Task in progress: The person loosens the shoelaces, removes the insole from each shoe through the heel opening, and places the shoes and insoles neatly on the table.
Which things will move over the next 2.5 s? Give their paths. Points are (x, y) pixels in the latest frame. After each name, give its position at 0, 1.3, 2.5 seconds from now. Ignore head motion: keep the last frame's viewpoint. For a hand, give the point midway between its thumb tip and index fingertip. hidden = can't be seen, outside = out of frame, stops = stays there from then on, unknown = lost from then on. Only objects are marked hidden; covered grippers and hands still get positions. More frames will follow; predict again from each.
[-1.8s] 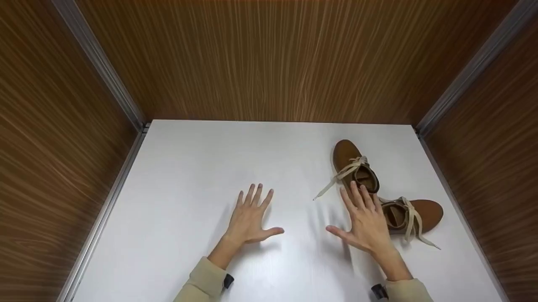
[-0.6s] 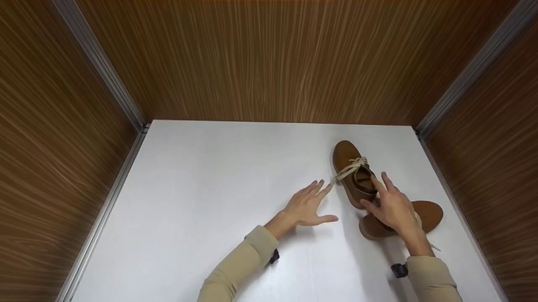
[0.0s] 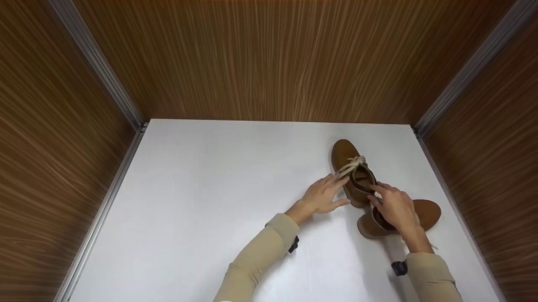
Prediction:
brown leather shoe: (353, 172) (351, 171) (339, 175)
beige shoelace: (354, 164) (353, 163) (342, 166)
left hand: (353, 187) (356, 185) (340, 187)
right hand: (374, 190) (368, 191) (353, 194)

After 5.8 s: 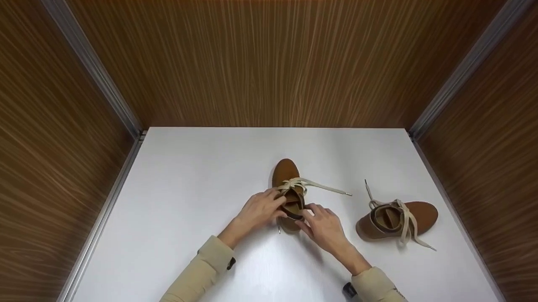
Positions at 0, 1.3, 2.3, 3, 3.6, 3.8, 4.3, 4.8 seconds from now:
left hand: (290, 206) (282, 193) (282, 189) (282, 191) (277, 191) (276, 190) (273, 191) (270, 192)
right hand: (302, 216) (303, 206) (296, 181) (297, 184) (299, 187) (301, 189) (307, 194) (311, 192)

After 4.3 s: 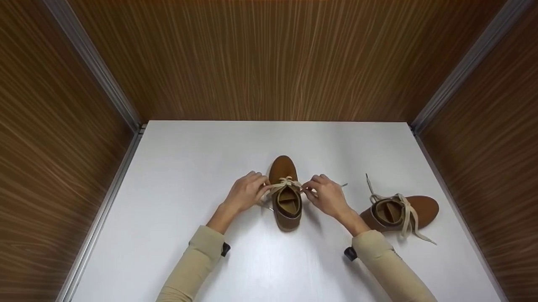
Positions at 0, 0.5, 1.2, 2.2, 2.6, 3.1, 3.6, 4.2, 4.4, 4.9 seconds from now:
left hand: (275, 185) (272, 186) (270, 186) (265, 185) (262, 186) (257, 187) (256, 187) (255, 188) (255, 190) (262, 196)
right hand: (308, 188) (313, 186) (316, 186) (324, 185) (328, 186) (336, 186) (342, 188) (349, 189) (350, 190) (341, 196)

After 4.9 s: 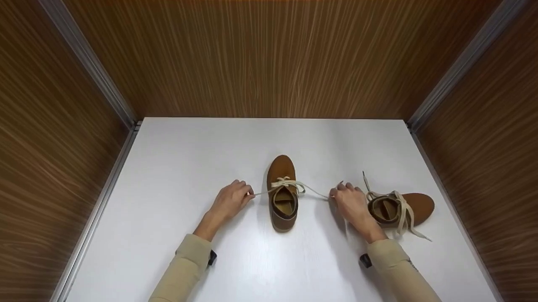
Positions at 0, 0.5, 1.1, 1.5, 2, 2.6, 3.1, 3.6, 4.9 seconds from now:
left hand: (258, 193) (267, 191) (276, 188) (276, 188) (277, 189) (276, 189) (273, 186) stops
right hand: (337, 194) (320, 188) (304, 181) (301, 180) (301, 182) (302, 183) (305, 188) (307, 187) (321, 187)

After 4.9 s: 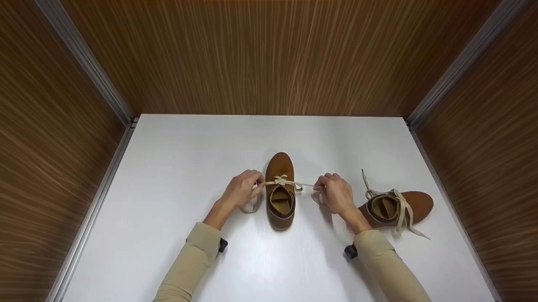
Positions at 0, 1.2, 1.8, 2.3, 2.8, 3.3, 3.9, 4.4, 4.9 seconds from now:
left hand: (268, 182) (266, 181) (258, 181) (252, 182) (250, 181) (247, 180) (242, 179) (237, 180) (232, 181)
right hand: (320, 185) (329, 180) (330, 181) (331, 180) stops

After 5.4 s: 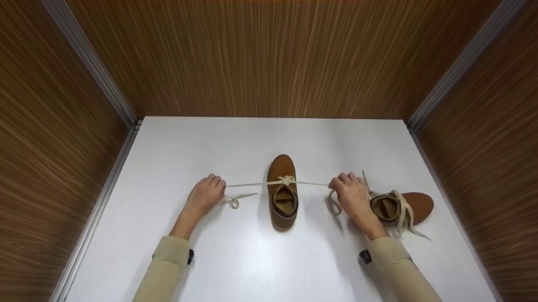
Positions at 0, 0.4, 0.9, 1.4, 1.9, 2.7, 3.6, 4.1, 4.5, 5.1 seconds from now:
left hand: (227, 184) (222, 183) (221, 183) (216, 184) (209, 185) (210, 188) (198, 194) (221, 192) (242, 191) (274, 195)
right hand: (336, 183) (336, 182) (336, 182) (338, 182) (339, 183) (335, 187) (340, 188) (328, 190) (318, 191) (310, 189)

